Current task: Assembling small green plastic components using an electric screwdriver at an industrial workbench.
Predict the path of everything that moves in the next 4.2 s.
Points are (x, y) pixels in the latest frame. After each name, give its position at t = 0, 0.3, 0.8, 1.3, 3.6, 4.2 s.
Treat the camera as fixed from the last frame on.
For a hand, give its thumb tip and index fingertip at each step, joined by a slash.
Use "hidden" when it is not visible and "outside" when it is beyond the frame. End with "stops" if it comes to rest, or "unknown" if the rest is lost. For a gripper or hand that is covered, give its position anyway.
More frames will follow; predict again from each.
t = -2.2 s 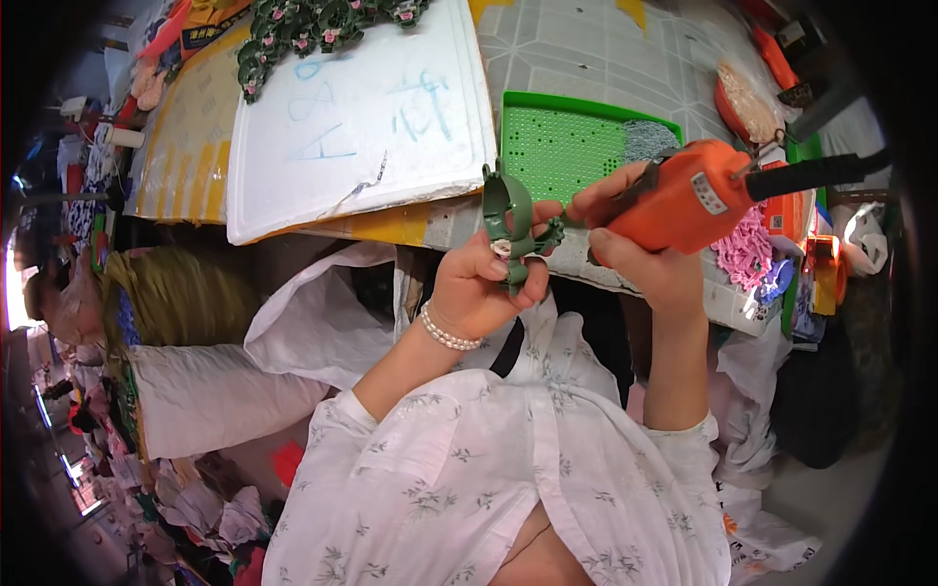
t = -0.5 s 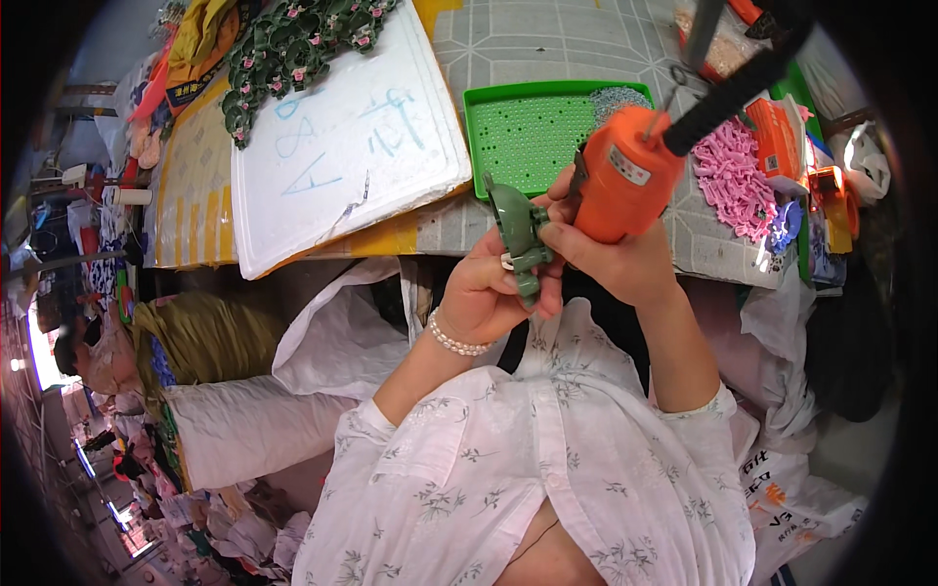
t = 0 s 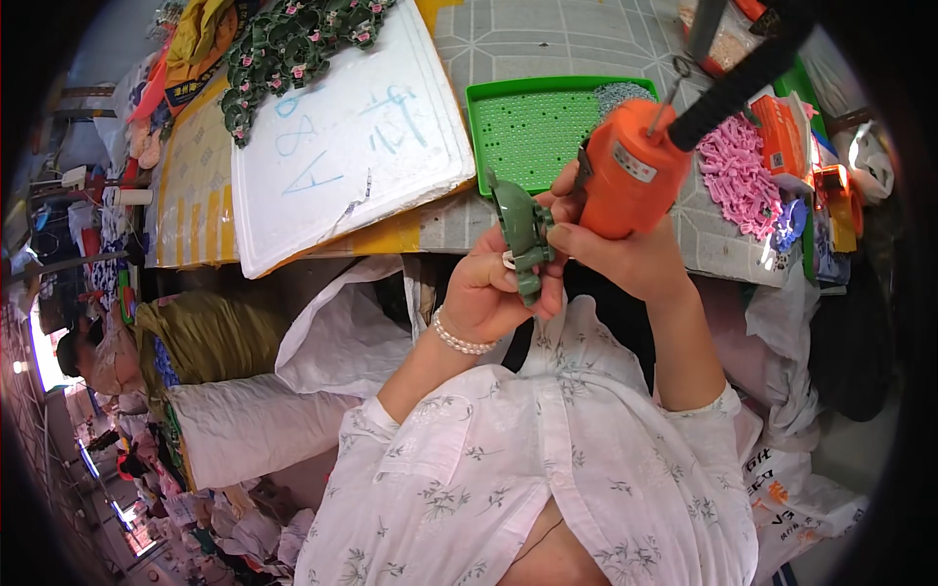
orange electric screwdriver: (632, 170) (645, 180) (639, 196) (651, 198) (681, 184) (670, 189)
green plastic rabbit-shaped component: (520, 237) (518, 235) (532, 246) (542, 249) (512, 233) (333, 304)
left hand: (502, 284)/(553, 199) (508, 279)/(549, 191) (519, 300)/(561, 209) (532, 306)/(567, 209) (539, 274)/(502, 209) (358, 318)/(330, 291)
right hand: (559, 233)/(563, 186) (571, 251)/(575, 191) (572, 275)/(572, 208) (583, 279)/(585, 213) (602, 227)/(615, 177) (616, 215)/(621, 164)

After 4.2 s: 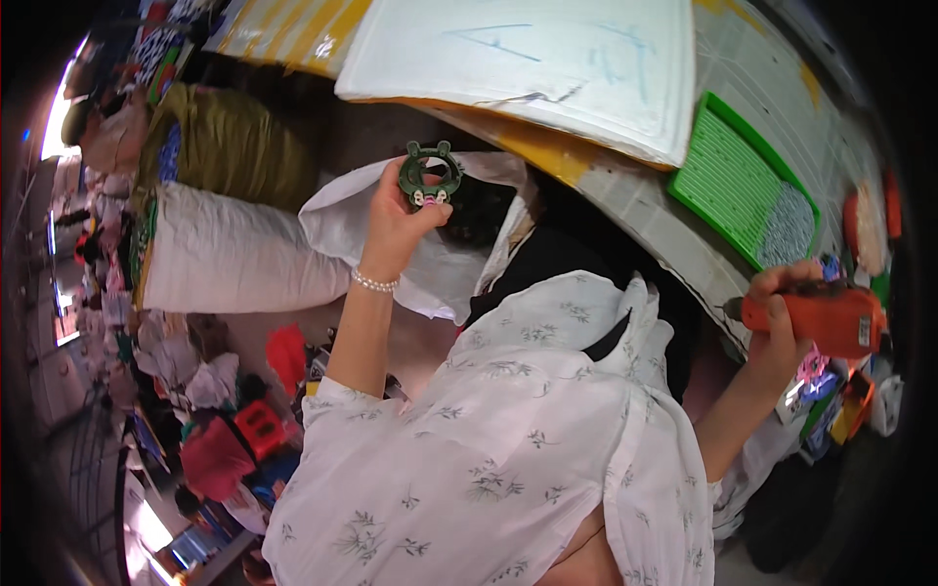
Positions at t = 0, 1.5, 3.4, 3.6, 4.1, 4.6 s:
orange electric screwdriver: (813, 318) (816, 309) (831, 293) (831, 292) (827, 296) (862, 258)
green plastic rabbit-shaped component: hidden hidden outside outside outside (640, 103)
left hand: (451, 207)/(432, 160) (486, 206)/(477, 198) outside outside outside (643, 121)/(645, 105)
right hand: (771, 301)/(792, 266) (786, 298)/(810, 257) (813, 294)/(811, 254) (812, 289)/(810, 252) (807, 294)/(808, 255) (837, 248)/(834, 212)

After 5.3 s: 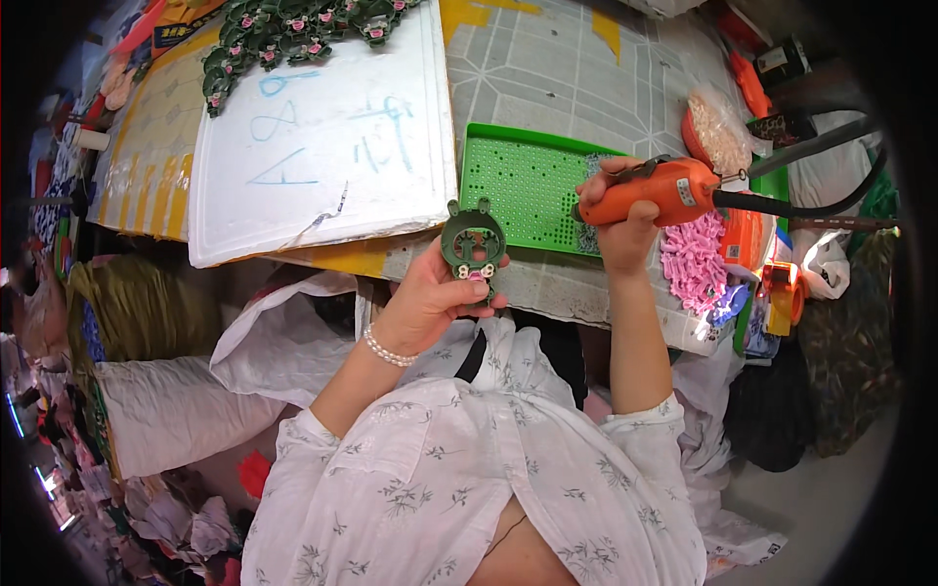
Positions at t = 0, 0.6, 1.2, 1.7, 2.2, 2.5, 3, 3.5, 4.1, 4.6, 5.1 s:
orange electric screwdriver: (655, 193) (654, 195) (665, 204) (670, 309) (647, 311) (638, 311) (642, 321) (661, 245) (642, 224) (656, 232) (669, 339)
green plastic rabbit-shaped component: (473, 246) (480, 243) (485, 241) (509, 248) (513, 248) (509, 251) (511, 253) (507, 258) (508, 255) (510, 255) (521, 246)
left hand: (486, 285)/(485, 241) (491, 283)/(490, 237) (500, 276)/(490, 240) (521, 282)/(511, 242) (528, 283)/(512, 245) (531, 287)/(517, 247) (533, 285)/(515, 248) (522, 291)/(514, 248) (522, 289)/(512, 248) (525, 289)/(514, 248) (536, 281)/(519, 236)
right hand: (651, 215)/(609, 164) (648, 214)/(608, 168) (669, 225)/(618, 166) (712, 386)/(626, 248) (675, 382)/(602, 253) (659, 377)/(595, 257) (663, 393)/(602, 270) (676, 269)/(623, 197) (643, 237)/(600, 187) (663, 252)/(614, 189) (702, 414)/(640, 284)

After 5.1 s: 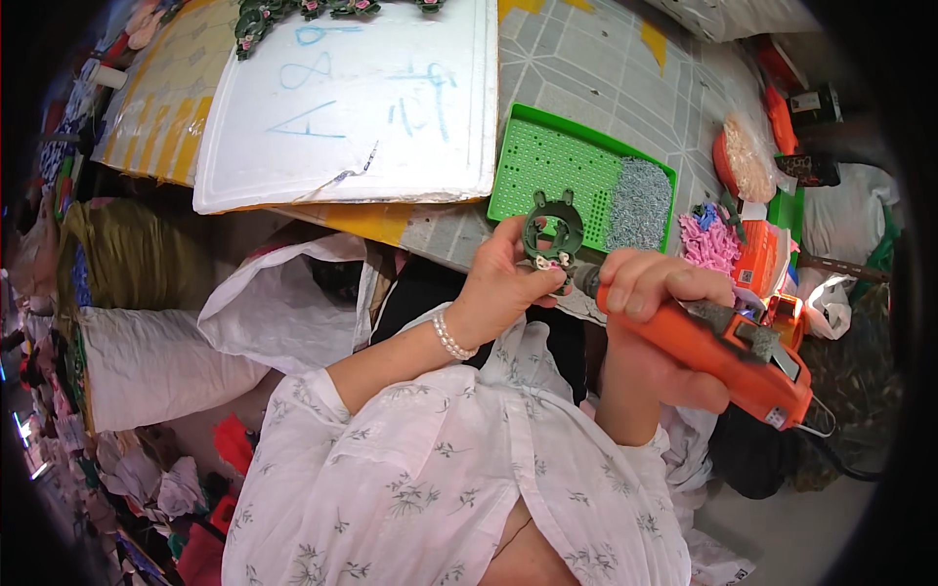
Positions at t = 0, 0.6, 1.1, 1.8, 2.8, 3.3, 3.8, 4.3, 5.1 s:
orange electric screwdriver: (706, 346) (677, 343) (707, 352) (695, 318) (686, 292) (695, 268) (695, 252) (691, 275) (688, 287)
green plastic rabbit-shaped component: (553, 234) (550, 234) (461, 222) (335, 288) hidden hidden hidden hidden hidden
green plastic rabbit-shaped component: hidden hidden hidden hidden outside outside outside outside (397, 134)
left hand: (563, 272)/(549, 225) (567, 272)/(549, 231) (468, 267)/(459, 210) (340, 297)/(335, 289) (285, 243)/(278, 237) (304, 2)/(297, 5) outside outside (394, 175)/(371, 148)
right hand: (726, 424)/(687, 288) (688, 408)/(645, 283) (735, 431)/(708, 290) (734, 376)/(681, 256) (694, 326)/(655, 242) (691, 291)/(660, 231) (690, 266)/(663, 215) (678, 293)/(657, 230) (682, 312)/(652, 239)

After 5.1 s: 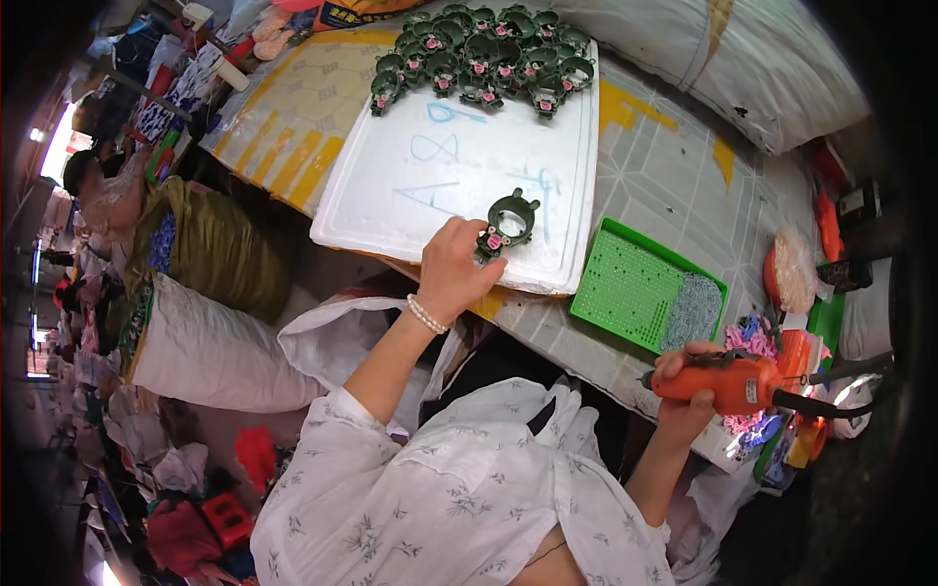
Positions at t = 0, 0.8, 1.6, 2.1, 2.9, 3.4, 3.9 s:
orange electric screwdriver: (718, 382) (717, 381) (748, 335) (753, 311) (734, 294) stops
green plastic rabbit-shaped component: (507, 224) (516, 231) (528, 253) (534, 247) (595, 313) stops
left hand: (498, 259)/(483, 231) (506, 254)/(493, 231) (508, 266)/(523, 232) (541, 275)/(548, 244) (599, 340)/(603, 304) stops
right hand: (709, 401)/(696, 342) (705, 395)/(692, 339) (731, 332)/(726, 301) (753, 325)/(726, 279) (733, 297)/(710, 265) (730, 297)/(707, 265) (740, 308)/(713, 264)

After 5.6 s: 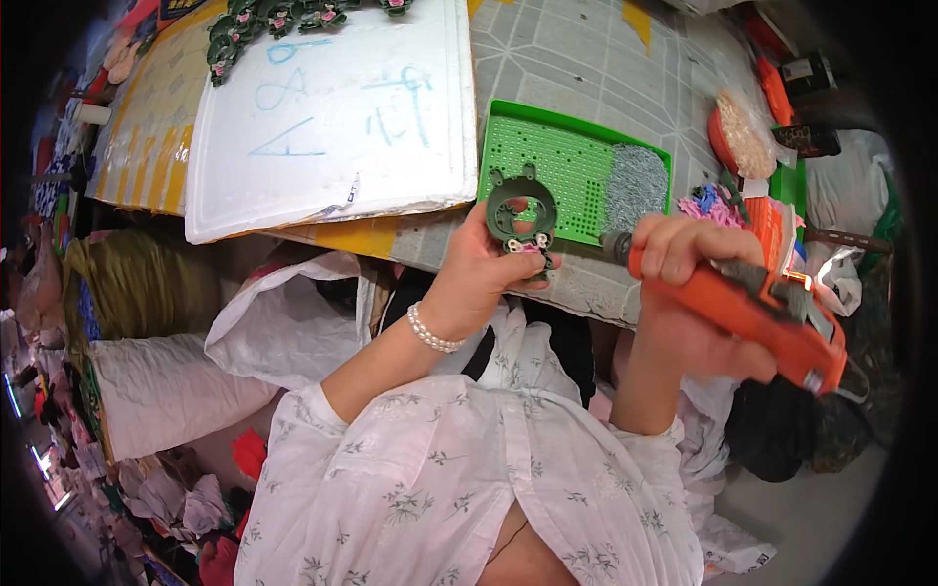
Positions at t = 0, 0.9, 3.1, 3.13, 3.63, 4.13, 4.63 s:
orange electric screwdriver: (740, 309) (686, 174) (697, 314) (696, 314) (672, 320) (717, 303) (703, 272)
green plastic rabbit-shaped component: (522, 215) (517, 222) (543, 218) (543, 218) (538, 216) (289, 250) (317, 309)
left hand: (540, 255)/(529, 206) (533, 253)/(524, 209) (553, 258)/(538, 201) (555, 257)/(539, 201) (557, 251)/(533, 204) (321, 273)/(307, 221) (327, 314)/(322, 306)
right hand: (764, 393)/(711, 241) (696, 186)/(646, 137) (732, 396)/(654, 246) (729, 394)/(650, 247) (699, 413)/(634, 263) (771, 390)/(714, 239) (764, 329)/(680, 209)

